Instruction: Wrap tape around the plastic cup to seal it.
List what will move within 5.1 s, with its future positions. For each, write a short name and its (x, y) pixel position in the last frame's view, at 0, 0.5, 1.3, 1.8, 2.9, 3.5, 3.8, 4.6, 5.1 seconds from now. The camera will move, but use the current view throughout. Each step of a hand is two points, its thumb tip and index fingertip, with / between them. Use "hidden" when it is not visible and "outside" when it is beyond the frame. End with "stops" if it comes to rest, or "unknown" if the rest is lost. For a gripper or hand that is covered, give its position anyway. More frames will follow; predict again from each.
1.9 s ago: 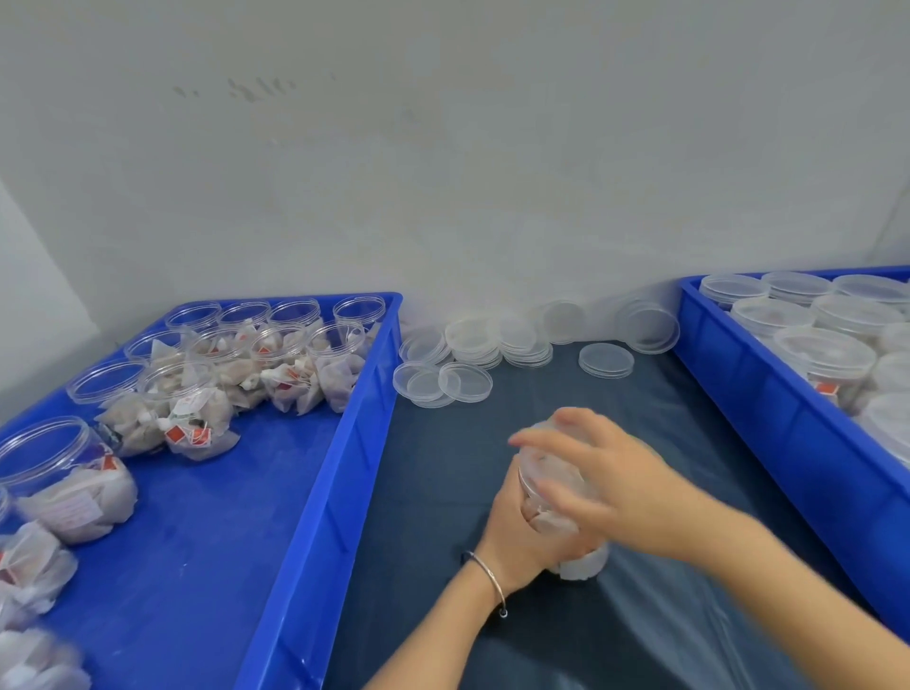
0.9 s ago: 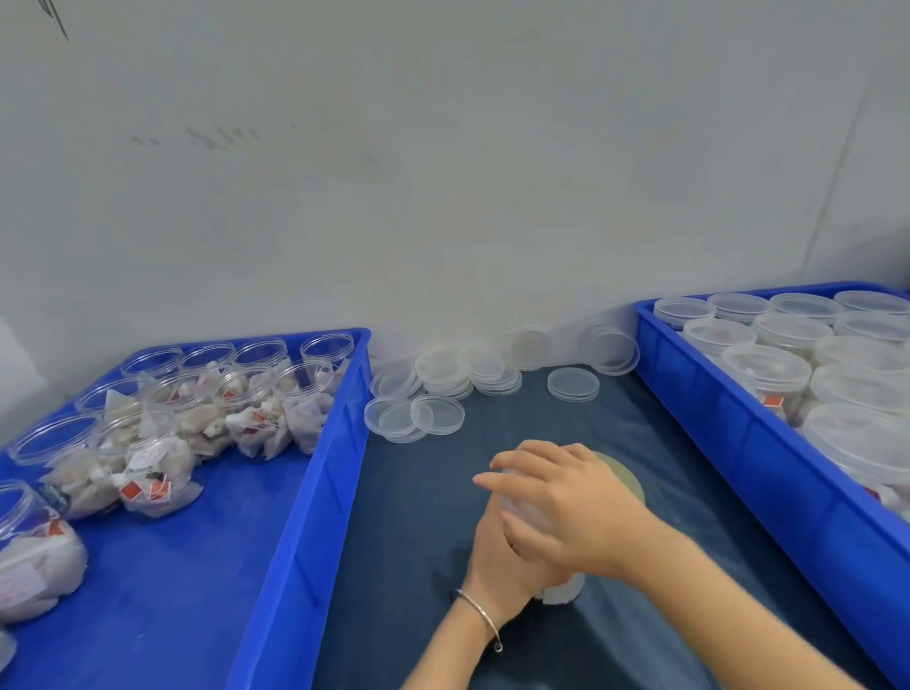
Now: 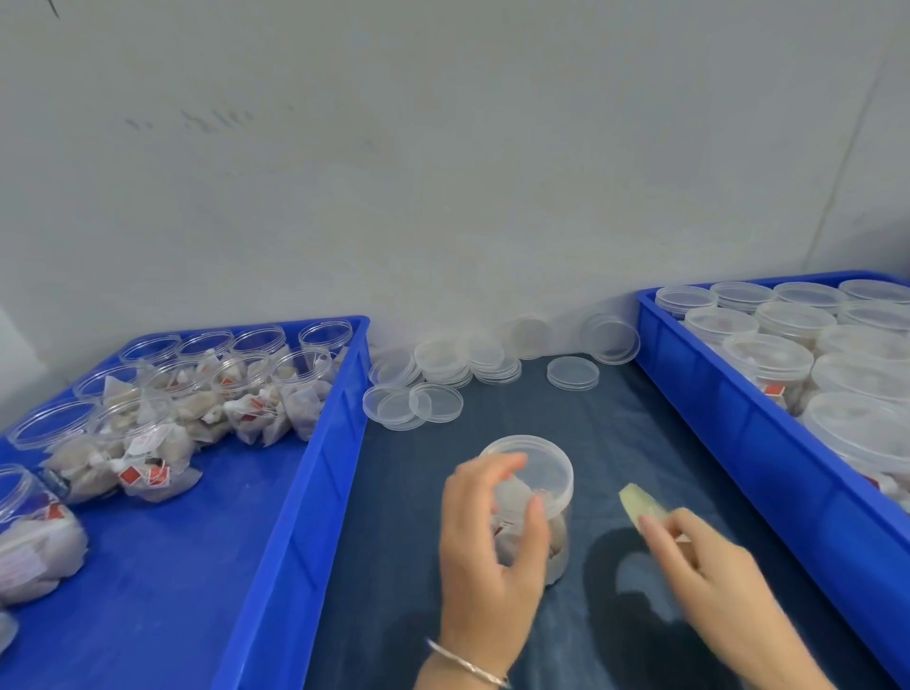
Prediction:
roll of clear yellowish tape: (665, 534) (675, 573) (680, 582) (674, 556) (661, 494) (652, 496) (646, 504) (669, 427) (569, 413)
left hand: (564, 503)/(539, 449) (663, 531)/(638, 483) (670, 585)/(635, 560) (622, 553)/(595, 550) (489, 508)/(490, 512) (489, 487)/(497, 450) (579, 542)/(536, 473) (554, 552)/(525, 483) (539, 553)/(513, 456)
right hand: (642, 520)/(675, 573) (631, 572)/(662, 617) (661, 608)/(673, 603) (667, 571)/(696, 480) (592, 514)/(575, 481) (602, 538)/(559, 481) (602, 536)/(570, 468) (647, 452)/(678, 458) (555, 435)/(577, 440)

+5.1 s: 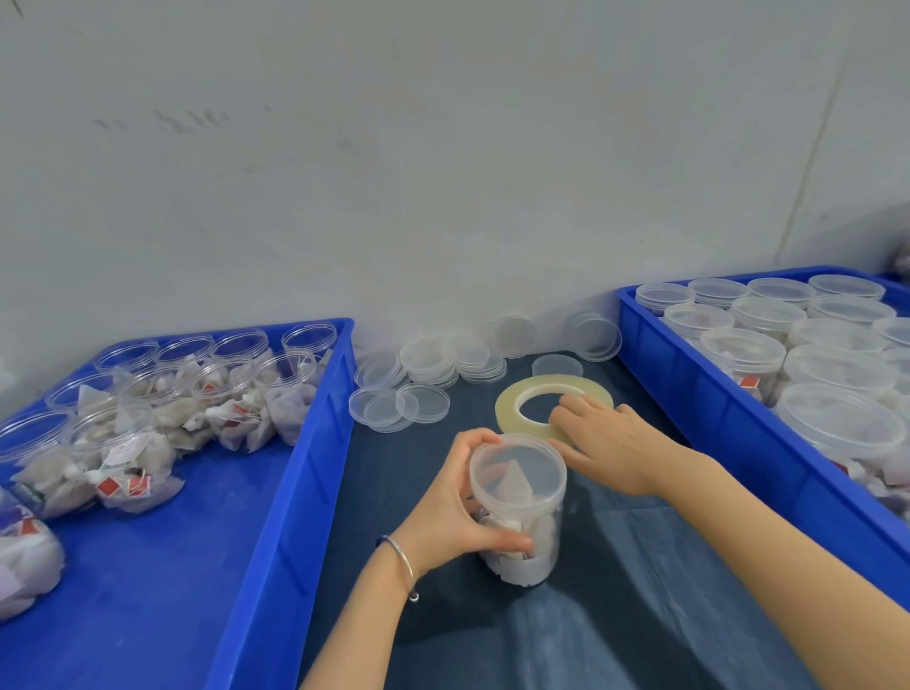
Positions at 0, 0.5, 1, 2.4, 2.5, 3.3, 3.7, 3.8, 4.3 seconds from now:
clear plastic cup of tea bags with lid: (519, 512) (528, 514) (509, 524) (493, 499) (500, 499) (481, 490) (492, 490) (497, 485) (493, 470)
roll of clear yellowish tape: (555, 410) (587, 430) (604, 451) (556, 431) (568, 439) (574, 439) (620, 452) (630, 469) (625, 490)
left hand: (528, 548)/(501, 454) (533, 541)/(495, 435) (551, 530)/(496, 456) (486, 509)/(487, 429) (531, 525)/(502, 438) (529, 456)/(524, 437) (531, 447)/(531, 432) (532, 446)/(533, 431) (511, 415)/(510, 404)
right hand: (541, 432)/(562, 436) (563, 455)/(585, 466) (584, 509)/(591, 493) (545, 446)/(570, 463) (545, 453)/(569, 463) (545, 452)/(581, 472) (557, 452)/(591, 481) (561, 471)/(593, 495) (567, 502)/(594, 539)

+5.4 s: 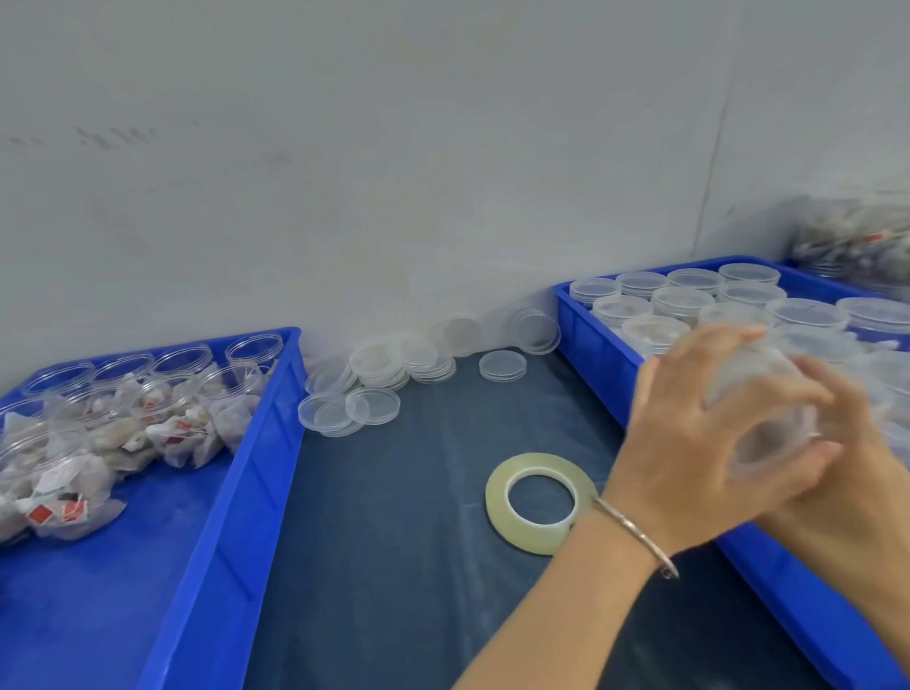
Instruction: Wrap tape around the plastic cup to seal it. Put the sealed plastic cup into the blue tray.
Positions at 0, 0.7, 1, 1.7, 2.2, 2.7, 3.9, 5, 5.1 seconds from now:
clear plastic cup of tea bags with lid: (761, 413) (815, 424) (833, 428) (814, 443) hidden hidden hidden hidden hidden
clear plastic cup of tea bags: hidden hidden hidden hidden hidden outside outside (424, 516) (425, 515)

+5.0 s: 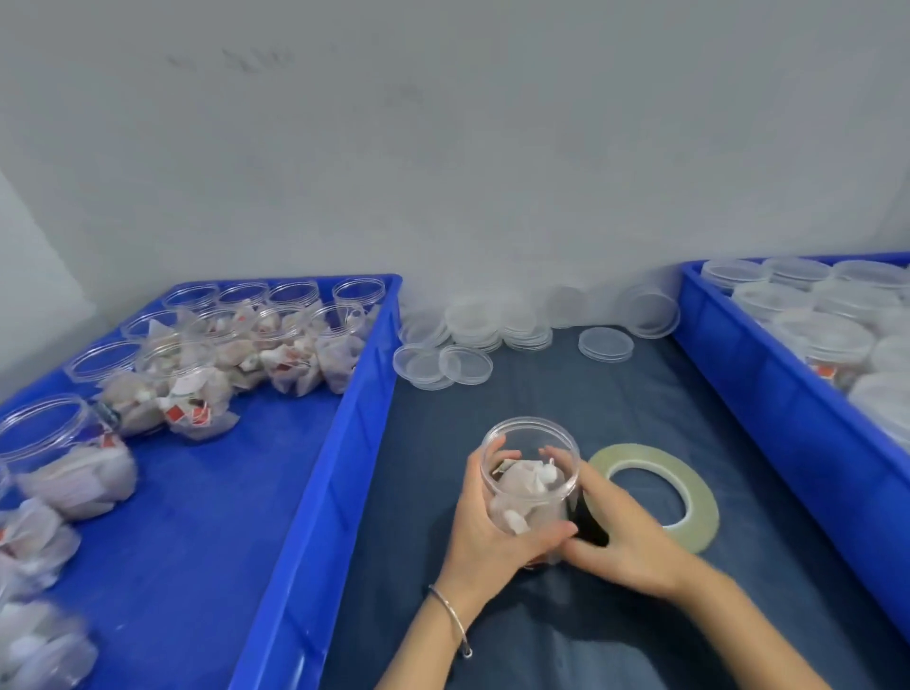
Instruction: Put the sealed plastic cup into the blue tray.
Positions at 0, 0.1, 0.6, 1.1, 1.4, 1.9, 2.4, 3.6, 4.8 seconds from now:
roll of clear yellowish tape: (648, 498) (648, 498) (648, 498) (648, 498) (648, 498) (648, 498) (648, 498) (689, 526) (683, 416)
clear plastic cup of tea bags: (530, 491) (529, 489) (529, 487) (529, 487) (534, 496) (586, 535) (567, 544) (557, 491) (584, 505)
translucent round plastic lid: (465, 364) (465, 364) (465, 364) (520, 406) (575, 445) (594, 498) (570, 510) (557, 457) (585, 462)
left hand: (580, 539)/(514, 438) (573, 535)/(516, 442) (561, 532)/(510, 441) (562, 533)/(513, 444) (566, 530)/(520, 446) (616, 570)/(589, 467) (571, 553)/(567, 548) (596, 542)/(540, 456) (643, 423)/(628, 356)
right hand: (542, 550)/(535, 451) (578, 483)/(568, 410) (475, 395)/(469, 350) (538, 405)/(543, 404) (582, 408)/(567, 415) (549, 515)/(526, 443) (554, 545)/(511, 514) (641, 547)/(663, 552) (652, 446)/(676, 471)

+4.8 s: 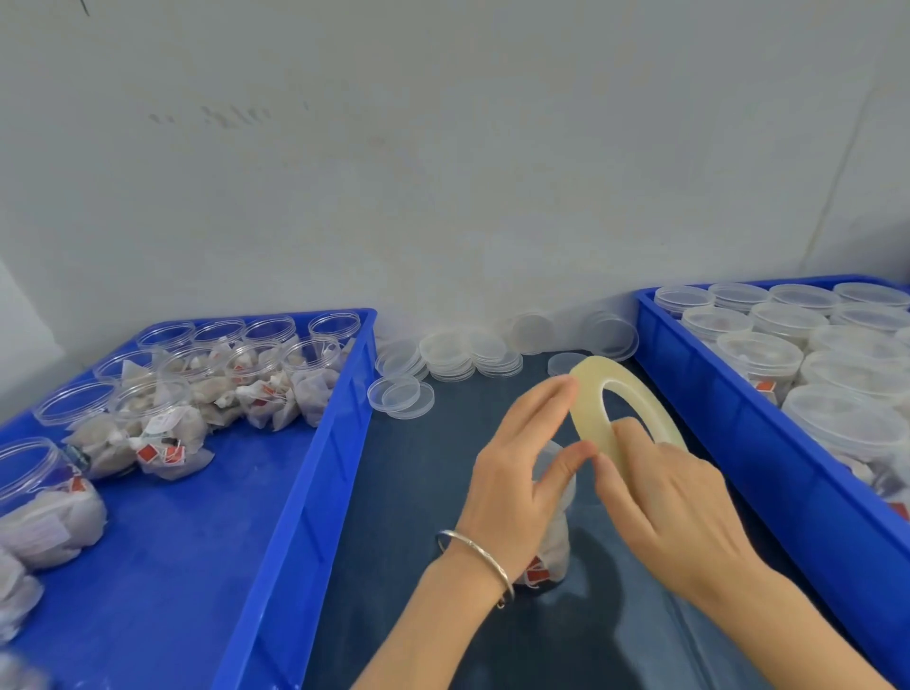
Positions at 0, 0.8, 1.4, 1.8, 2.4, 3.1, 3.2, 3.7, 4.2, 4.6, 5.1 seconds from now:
roll of clear yellowish tape: (628, 430) (607, 438) (626, 473) (653, 473) (665, 479) (702, 496) (689, 493) (683, 494) (668, 483) (666, 480) (638, 489)
clear plastic cup of tea bags: (540, 519) (540, 519) (540, 519) (540, 519) (540, 519) (540, 519) (540, 519) (540, 519) (540, 519) (528, 498) (531, 496)
translucent round plastic lid: (537, 477) (537, 477) (537, 477) (537, 477) (537, 477) (537, 477) (537, 477) (537, 477) (537, 477) (532, 462) (532, 459)
left hand: (589, 437)/(574, 377) (545, 385)/(562, 360) (560, 435)/(558, 435) (579, 437)/(576, 457) (605, 486)/(585, 452) (480, 510)/(484, 515) (472, 524)/(475, 528) (475, 528)/(474, 531) (485, 506)/(476, 491) (496, 486)/(503, 445) (581, 547)/(525, 462)
right hand: (594, 457)/(621, 480) (567, 450)/(590, 470) (592, 482)/(612, 511) (622, 475)/(651, 513) (630, 484)/(664, 527) (631, 513)/(600, 450) (616, 516)/(586, 464) (612, 515)/(584, 472) (603, 484)/(578, 466) (603, 479)/(579, 465) (593, 501)/(564, 453)

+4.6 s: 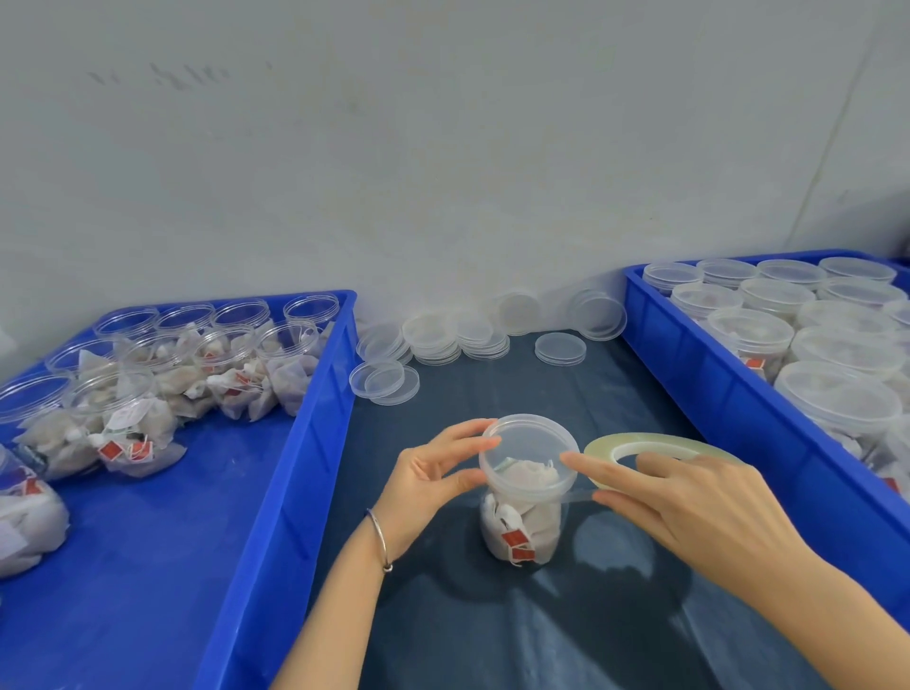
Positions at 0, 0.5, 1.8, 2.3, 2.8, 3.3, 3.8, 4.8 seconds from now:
roll of clear yellowish tape: (665, 465) (637, 476) (558, 404) (586, 439) (634, 431) (544, 405) (558, 416) (586, 422)
clear plastic cup of tea bags: (525, 492) (529, 490) (496, 496) (478, 484) (489, 497) (496, 502) (475, 500) (483, 477)
translucent round plastic lid: (529, 454) (529, 452) (494, 459) (474, 450) (484, 459) (491, 464) (466, 459) hidden
left hand: (487, 475)/(493, 432) (577, 536)/(517, 449) (497, 541)/(487, 419) (542, 492)/(451, 416) (509, 514)/(475, 425) (507, 528)/(487, 432) (554, 485)/(503, 425) (522, 446)/(522, 431)
right hand: (602, 467)/(574, 451) (590, 490)/(559, 440) (548, 427)/(574, 427) (557, 481)/(580, 464) (628, 460)/(646, 459) (531, 429)/(556, 430) (530, 452)/(545, 445) (541, 440)/(580, 462)

